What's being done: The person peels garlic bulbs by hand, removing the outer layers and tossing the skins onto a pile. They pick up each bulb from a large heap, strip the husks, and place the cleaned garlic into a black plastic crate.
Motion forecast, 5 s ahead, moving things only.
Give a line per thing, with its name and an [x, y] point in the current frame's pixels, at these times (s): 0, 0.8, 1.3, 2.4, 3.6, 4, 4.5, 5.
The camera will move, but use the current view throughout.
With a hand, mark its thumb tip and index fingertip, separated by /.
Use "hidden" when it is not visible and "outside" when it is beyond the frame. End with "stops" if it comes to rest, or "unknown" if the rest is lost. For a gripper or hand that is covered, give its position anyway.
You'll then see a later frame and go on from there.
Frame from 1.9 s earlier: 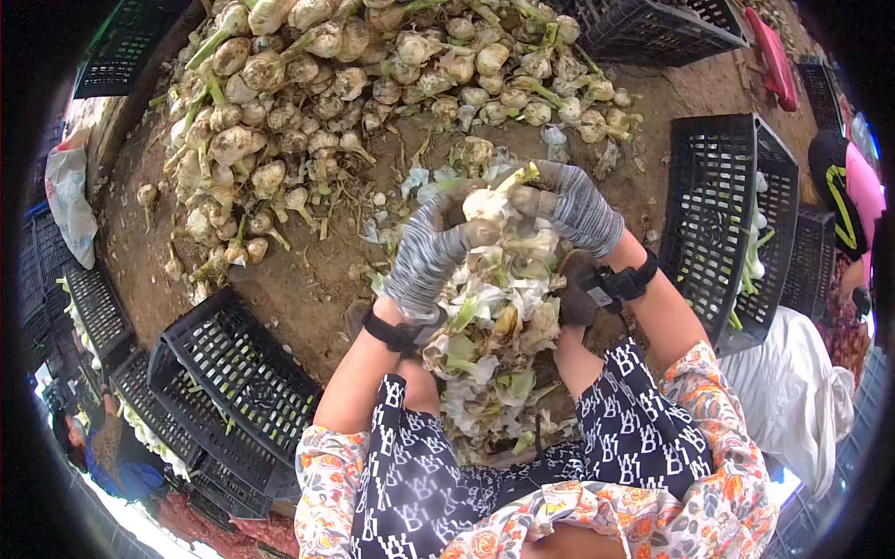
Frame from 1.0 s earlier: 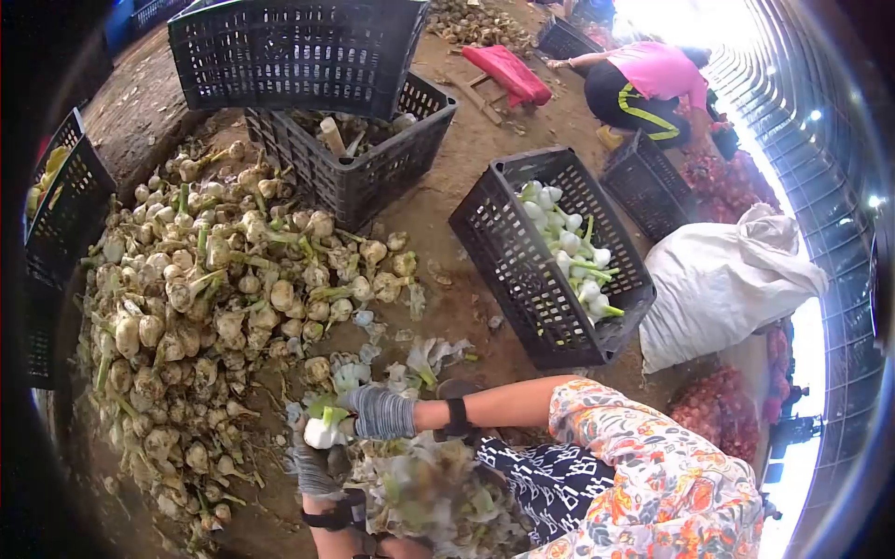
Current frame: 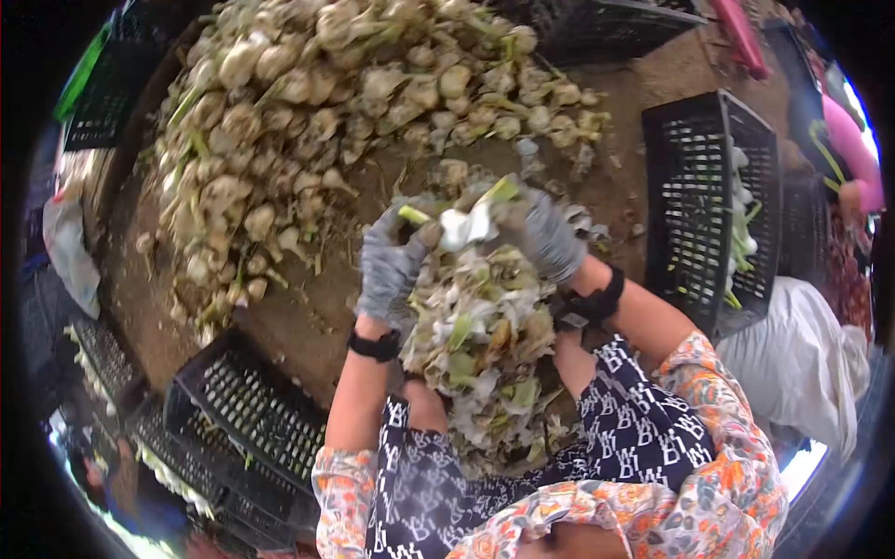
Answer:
garlic bulb with short green stem: [456, 228] [369, 264] hidden hidden hidden hidden hidden hidden
garlic bulb with long pale green stem: [452, 175] [452, 175] [440, 176] [442, 240] [426, 241] [422, 246] [434, 257] [439, 250]
left hand: [441, 228]/[433, 211] [347, 275]/[347, 253] [231, 451]/[211, 451] [462, 264]/[419, 212] [410, 243]/[421, 214] [382, 218]/[429, 243] [403, 242]/[443, 240] [425, 257]/[421, 242]
right hand: [493, 221]/[478, 207] [492, 291]/[475, 264] [471, 192]/[455, 177] [458, 218]/[460, 211] [461, 237]/[461, 222] [461, 260]/[456, 245] [476, 254]/[467, 228] [493, 216]/[479, 203]

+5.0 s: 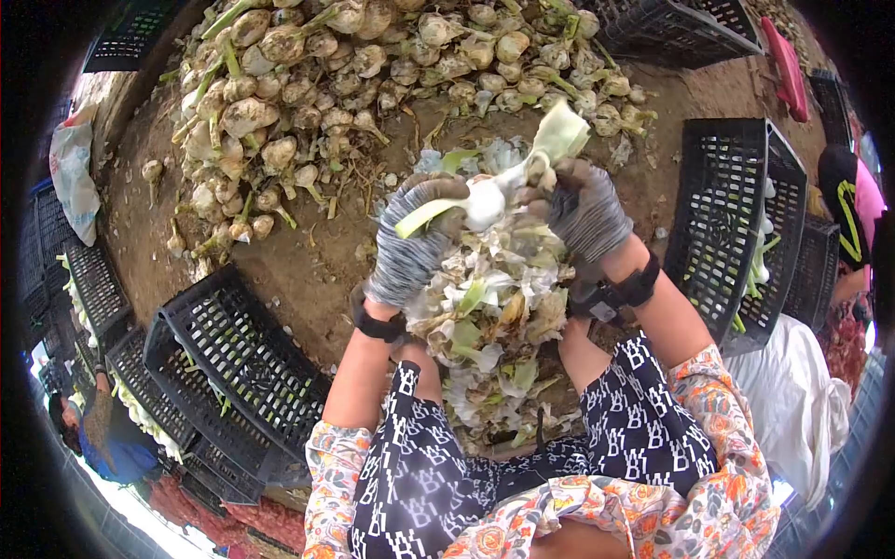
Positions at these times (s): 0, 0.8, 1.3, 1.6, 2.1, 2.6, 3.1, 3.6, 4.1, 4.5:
garlic bulb with long pale green stem: [481, 205] [483, 210] [497, 221] [493, 225] [502, 229] [494, 211] [506, 219] stops
small red-handled knife: hidden [539, 186] hidden hidden hidden hidden hidden [546, 210] [546, 210] hidden
left hand: [465, 210]/[463, 194] [464, 220]/[464, 199] [476, 227]/[489, 211] [465, 226]/[462, 201] [474, 226]/[469, 198] [471, 213]/[467, 188] [498, 228]/[488, 203] [494, 225]/[481, 202] [496, 233]/[483, 209] [490, 229]/[477, 204]
right hand: [545, 181]/[529, 166] [513, 205]/[518, 171] [521, 213]/[526, 198] [537, 205]/[539, 180] [522, 221]/[523, 211] [519, 219]/[520, 199] [517, 215]/[519, 195] [516, 222]/[524, 198] [523, 220]/[529, 207] [528, 213]/[532, 191]

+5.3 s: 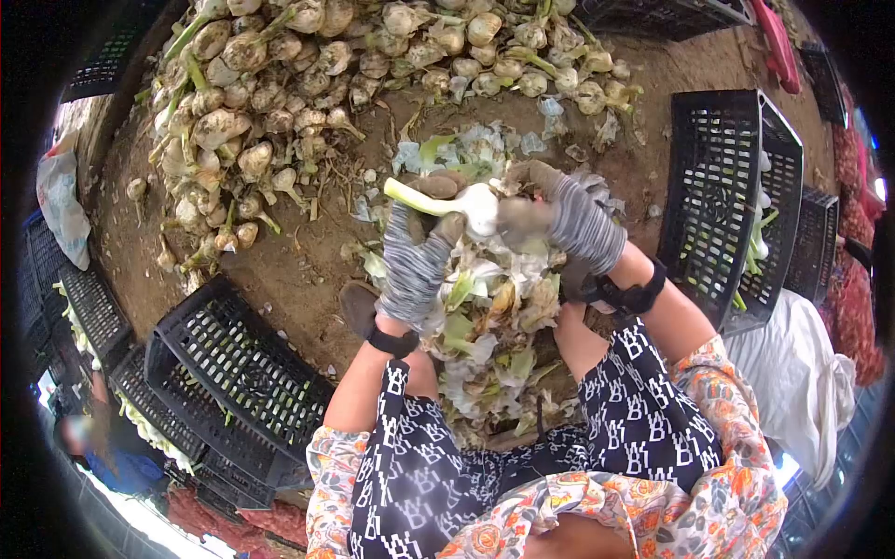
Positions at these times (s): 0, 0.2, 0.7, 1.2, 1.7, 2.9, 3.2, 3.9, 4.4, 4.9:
garlic bulb with long pale green stem: [480, 208] [476, 210] [480, 219] [470, 222] [473, 224] [459, 226] [450, 214] [466, 207] stops
small red-handled knife: hidden hidden hidden hidden hidden [525, 212] hidden hidden hidden [512, 195]
left hand: [465, 218]/[445, 185] [453, 216]/[439, 184] [443, 222]/[436, 190] [434, 222]/[427, 199] [437, 218]/[418, 208] [429, 209]/[430, 188] [424, 210]/[419, 184] [425, 206]/[421, 199] [442, 187]/[448, 179] [437, 184]/[457, 186]
right hand: [498, 208]/[501, 189] [511, 202]/[515, 182] [508, 196]/[499, 194] [522, 200]/[523, 190] [504, 211]/[493, 198] [492, 221]/[496, 195] [489, 294]/[478, 268] [533, 191]/[523, 179] [499, 209]/[488, 190] [474, 206]/[494, 181]

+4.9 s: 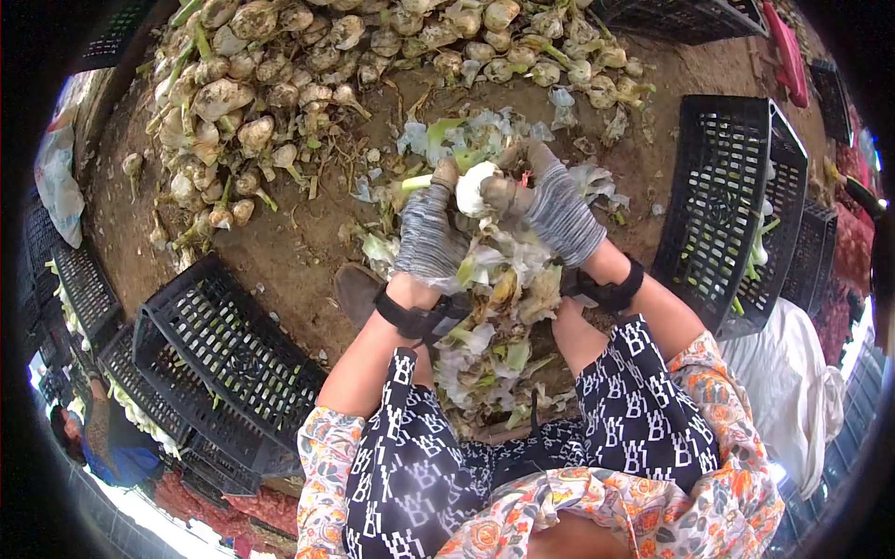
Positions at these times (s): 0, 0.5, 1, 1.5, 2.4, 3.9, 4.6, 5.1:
garlic bulb with long pale green stem: [478, 190] [477, 192] [470, 185] [473, 189] [464, 196] [802, 223] hidden hidden
garlic bulb with thick green stem: hidden hidden hidden hidden hidden hidden [440, 11] [491, 113]
left hand: [446, 165]/[466, 168] [449, 176]/[469, 174] [443, 161]/[463, 168] [442, 158]/[463, 177] [434, 166]/[461, 178] [482, 187]/[459, 142] [467, 38]/outside [521, 149]/[482, 89]
right hand: [485, 189]/[505, 165] [503, 183]/[500, 153] [490, 194]/[488, 167] [476, 194]/[496, 160] [490, 226]/[481, 197] [782, 227]/[765, 181] [520, 78]/[517, 71] [520, 99]/[521, 81]

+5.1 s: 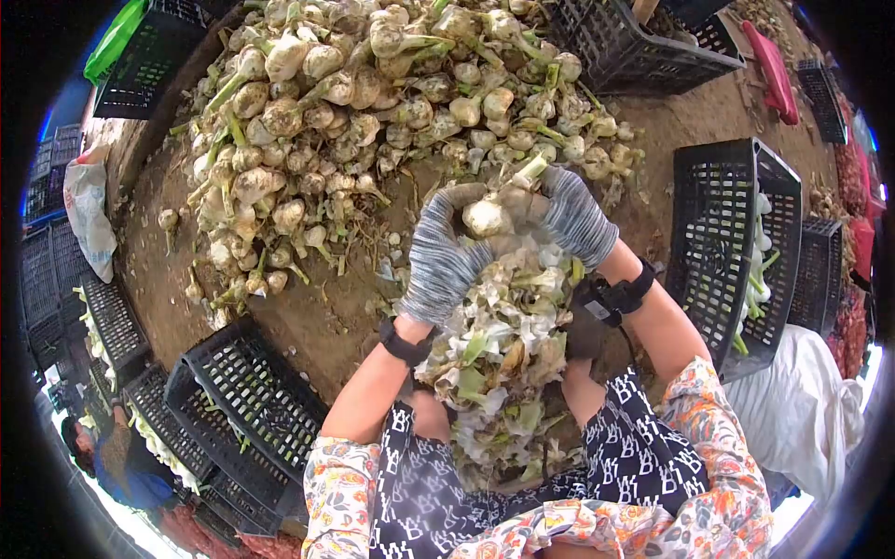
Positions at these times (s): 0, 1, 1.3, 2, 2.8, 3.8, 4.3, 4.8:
garlic bulb with thick green stem: [487, 217] [486, 222] [492, 246] [489, 259] [450, 225] [461, 255] [463, 260] [458, 264]
left hand: [513, 246]/[479, 194] [452, 235]/[462, 211] [459, 230]/[490, 229] [480, 257]/[477, 231] [420, 237]/[439, 230] [442, 242]/[439, 248] [445, 247]/[439, 253] [438, 255]/[431, 259]
right hand: [509, 203]/[510, 184] [530, 235]/[524, 235] [526, 250]/[522, 235] [546, 214]/[528, 217] [489, 261]/[499, 223] [486, 229]/[483, 228] [479, 241]/[476, 237] [494, 230]/[498, 211]

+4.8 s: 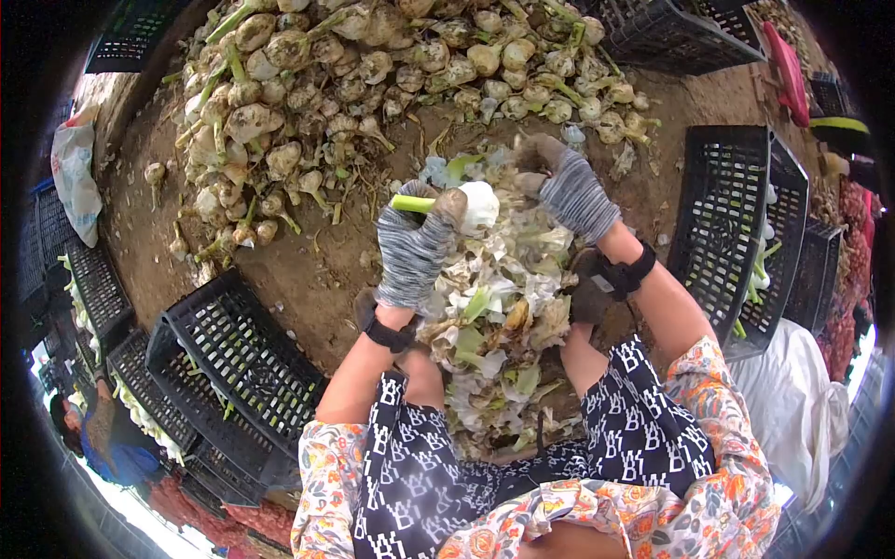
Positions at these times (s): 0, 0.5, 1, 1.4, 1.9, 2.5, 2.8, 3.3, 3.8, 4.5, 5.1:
garlic bulb with thick green stem: [475, 207] [474, 209] [479, 216] [461, 212] [196, 394] hidden hidden hidden hidden hidden hidden
yellowish garlic bulb with dry stem: [484, 59] [484, 59] [484, 59] [484, 59] [484, 59] [470, 162] [486, 182] [490, 190] [484, 185] [465, 198] [463, 200]
left hand: [455, 195]/[445, 200] [455, 201]/[442, 209] [459, 203]/[445, 212] [442, 203]/[432, 215] [179, 410]/[195, 403] [490, 182]/[445, 121] [520, 207]/[479, 144] [514, 216]/[491, 161] [500, 207]/[478, 150] [434, 158]/[470, 183] [422, 171]/[471, 182]
right hand: [515, 175]/[518, 157] [537, 164]/[543, 143] [506, 207]/[495, 201] [488, 211]/[492, 185] [530, 52]/[538, 23] [506, 130]/[502, 114] [506, 150]/[502, 144] [524, 170]/[514, 167] [520, 178]/[505, 161] [493, 214]/[490, 212] [533, 191]/[507, 194]

